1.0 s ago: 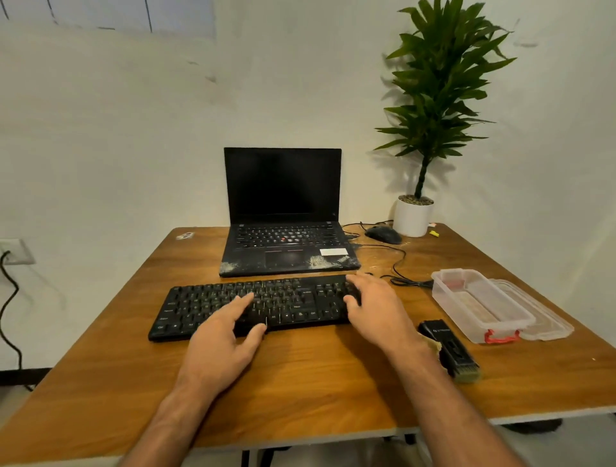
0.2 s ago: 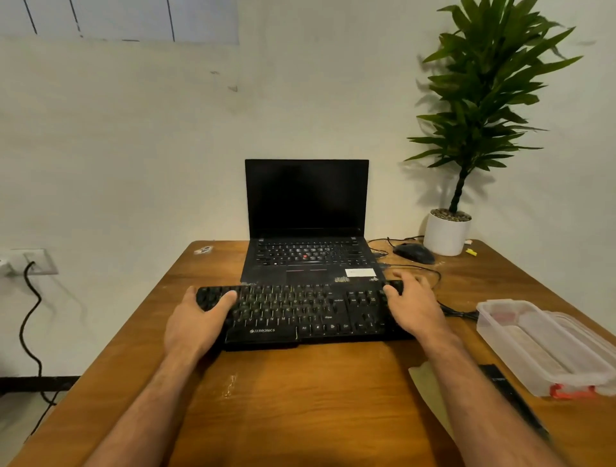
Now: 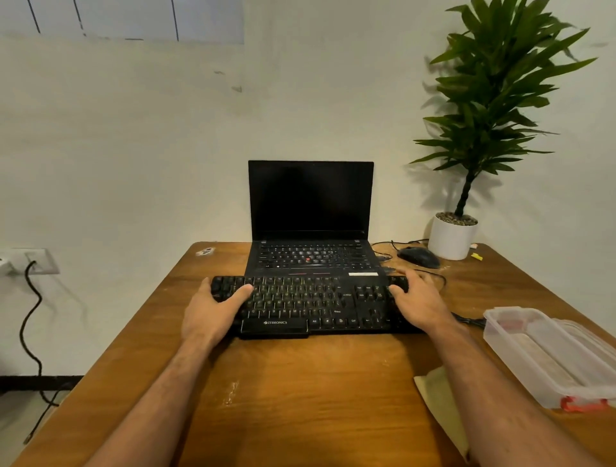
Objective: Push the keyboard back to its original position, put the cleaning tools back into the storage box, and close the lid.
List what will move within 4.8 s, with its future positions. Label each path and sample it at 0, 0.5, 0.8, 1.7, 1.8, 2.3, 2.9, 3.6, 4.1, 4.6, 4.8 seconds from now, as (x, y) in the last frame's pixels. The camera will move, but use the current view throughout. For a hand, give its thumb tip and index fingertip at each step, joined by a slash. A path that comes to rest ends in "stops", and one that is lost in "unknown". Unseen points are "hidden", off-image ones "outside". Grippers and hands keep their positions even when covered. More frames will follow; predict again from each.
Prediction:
yellow cleaning cloth: (443, 408) (443, 408) (443, 408) (459, 424) (435, 405) (447, 362) (534, 346) (554, 354) (571, 361) stops
black cleaning brush: (517, 425) (517, 425) (517, 425) (517, 425) (517, 425) (517, 425) (517, 425) (517, 425) (518, 388) (542, 351) (548, 358)
left hand: (250, 284)/(222, 282) (267, 330)/(206, 279) (265, 325)/(206, 279) (424, 398)/(390, 352) (444, 408)/(426, 379) (436, 336)/(439, 342) (491, 338)/(490, 326) (477, 336)/(485, 327) (460, 337)/(469, 322) (479, 345)/(476, 331) (489, 349)/(481, 331)
right hand: (390, 285)/(398, 263) (386, 326)/(387, 273) (386, 326)/(394, 277) (426, 381)/(413, 376) (422, 362)/(413, 353) (444, 352)/(436, 347) (535, 339)/(530, 332) (521, 319)/(527, 327) (495, 370)/(511, 339) (510, 330)/(528, 317) (526, 348)/(530, 332)

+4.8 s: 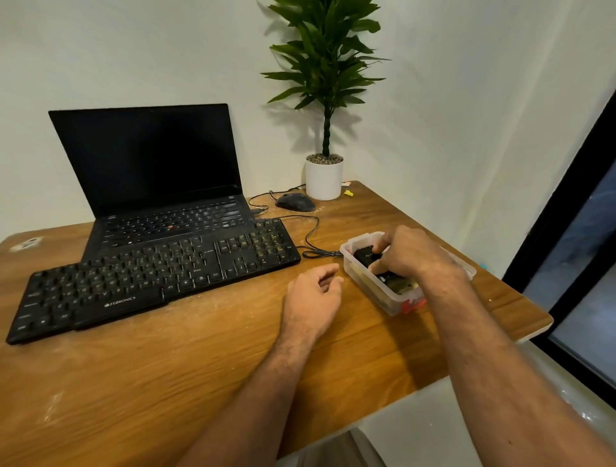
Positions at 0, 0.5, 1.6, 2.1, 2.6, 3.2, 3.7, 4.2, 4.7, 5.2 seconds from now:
clear plastic lid: (454, 264) (454, 264) (419, 253) (380, 236) (378, 256) (376, 260) stops
left hand: (340, 275)/(336, 260) (368, 287)/(349, 252) (380, 298)/(368, 262) (378, 296)/(351, 257) (376, 291)/(347, 245) (352, 259)/(346, 261) (350, 254)/(345, 254) (347, 248)/(347, 233) (365, 257)/(355, 249) (365, 256)/(355, 251)
right hand: (369, 266)/(374, 251) (371, 268)/(370, 249) (439, 271)/(444, 271) (427, 231)/(421, 234) (416, 252)/(421, 257) (412, 262)/(414, 255) (416, 267)/(410, 266) (417, 263)/(412, 261) (420, 260)/(416, 269) (418, 282)/(414, 272)

